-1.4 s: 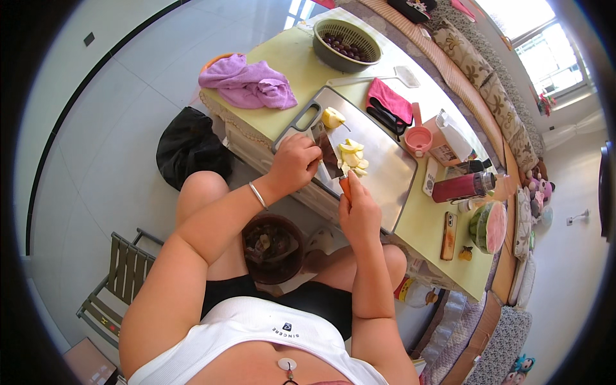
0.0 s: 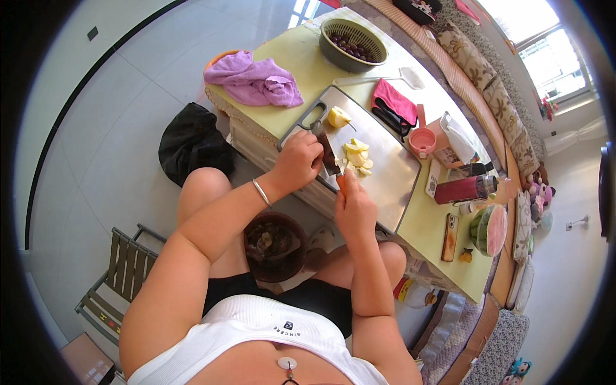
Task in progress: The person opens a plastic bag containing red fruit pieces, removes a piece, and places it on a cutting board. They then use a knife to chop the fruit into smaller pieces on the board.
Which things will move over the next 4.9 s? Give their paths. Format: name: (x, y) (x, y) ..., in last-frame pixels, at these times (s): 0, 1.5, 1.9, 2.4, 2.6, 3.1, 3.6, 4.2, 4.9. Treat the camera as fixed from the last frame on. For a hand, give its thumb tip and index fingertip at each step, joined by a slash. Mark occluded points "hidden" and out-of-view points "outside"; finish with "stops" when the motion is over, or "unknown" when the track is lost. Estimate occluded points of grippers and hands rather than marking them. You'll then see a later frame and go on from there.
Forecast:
cleaver with orange handle: (329, 158) (336, 157) (333, 157) (331, 156) (331, 156) (347, 158) (382, 136) (400, 133) (413, 145)
pale yellow pear slice: hidden (324, 156) (322, 158) (325, 158) (325, 158) (328, 158) (345, 169) hidden hidden
left hand: (318, 158)/(316, 156) (321, 160)/(320, 154) (320, 159)/(318, 155) (320, 157)/(317, 155) (320, 157)/(317, 156) (322, 155)/(319, 152) (341, 168)/(342, 158) (357, 183)/(363, 178) (348, 169)/(353, 164)
right hand: (340, 191)/(346, 168) (347, 189)/(357, 165) (343, 191)/(349, 170) (339, 185)/(345, 166) (341, 186)/(345, 168) (359, 190)/(367, 169) (379, 177)/(386, 168) (389, 176)/(395, 165) (394, 173)/(394, 164)

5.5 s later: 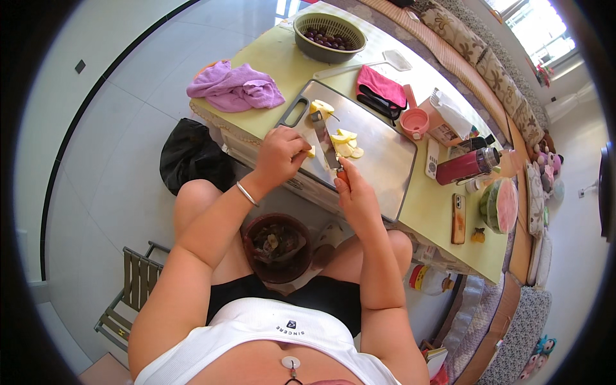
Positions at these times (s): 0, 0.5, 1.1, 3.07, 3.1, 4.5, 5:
cleaver with orange handle: (327, 148) (319, 150) (321, 148) (319, 152) (319, 151) (318, 159) (313, 166)
left hand: (305, 154)/(305, 148) (309, 154)/(310, 149) (309, 155)/(308, 150) (306, 152)/(306, 150) (306, 153)/(306, 150) (311, 151)/(310, 132) (307, 142)/(312, 140)
right hand: (336, 181)/(341, 160) (333, 181)/(336, 160) (333, 172)/(336, 157) (331, 178)/(333, 162) (332, 178)/(334, 162) (332, 179)/(332, 158) (337, 188)/(336, 173)

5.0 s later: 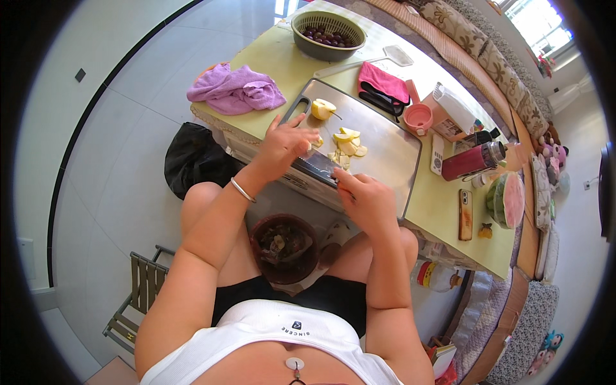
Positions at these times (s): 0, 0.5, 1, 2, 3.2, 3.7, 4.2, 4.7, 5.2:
cleaver with orange handle: (316, 166) (327, 162) (323, 168) (347, 134) (328, 151) (322, 144) (325, 142) (323, 144) (319, 149)
left hand: (309, 142)/(314, 139) (298, 128)/(301, 119) (309, 133)/(314, 131) (326, 153)/(324, 144) (313, 145)/(313, 141) (313, 146)/(312, 144) (306, 144)/(306, 140) stops
right hand: (341, 187)/(339, 172) (355, 188)/(355, 169) (350, 189)/(347, 176) (359, 174)/(363, 156) (339, 183)/(342, 165) (331, 174)/(335, 158) (335, 176)/(340, 158) (332, 174)/(337, 158) (330, 177)/(333, 159)

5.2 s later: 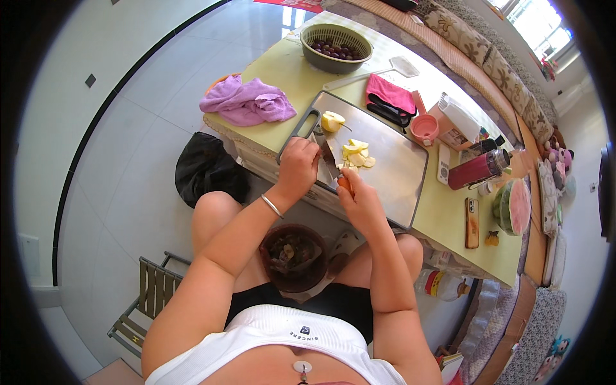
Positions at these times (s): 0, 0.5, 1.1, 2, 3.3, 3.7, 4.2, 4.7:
cleaver with orange handle: (329, 160) (328, 161) (334, 160) (332, 160) (380, 137) (343, 155) (336, 159) (336, 151)
pale yellow pear slice: hidden hidden hidden hidden (353, 151) (319, 148) (323, 154) (323, 153)
left hand: (317, 154)/(316, 152) (314, 154)/(315, 153) (315, 154)/(315, 152) (317, 155)/(317, 155) (347, 176)/(352, 154) (313, 157)/(315, 151) stops
right hand: (339, 187)/(343, 170) (338, 189)/(341, 172) (346, 190)/(350, 173) (344, 193)/(348, 175) (377, 177)/(385, 157) (351, 189)/(356, 170) (345, 187)/(350, 175) (342, 184)/(346, 173)

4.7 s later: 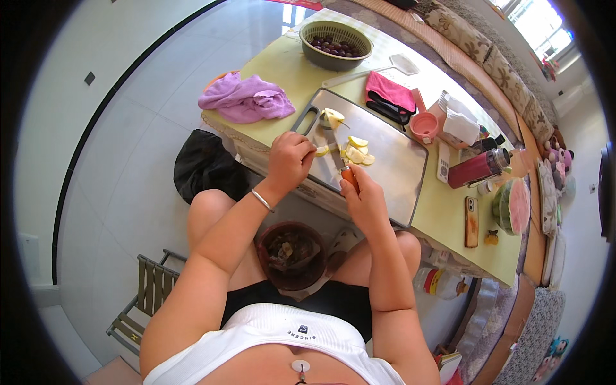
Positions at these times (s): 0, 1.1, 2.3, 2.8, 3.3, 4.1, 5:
cleaver with orange handle: (335, 148) (331, 151) (322, 160) (325, 159) (344, 147) (334, 155) (333, 156)
left hand: (313, 152)/(312, 150) (313, 152)/(310, 151) (309, 151)/(307, 152) (309, 152)/(308, 151) (317, 155)/(329, 146) (321, 159)/(320, 154) (322, 159)/(319, 155)

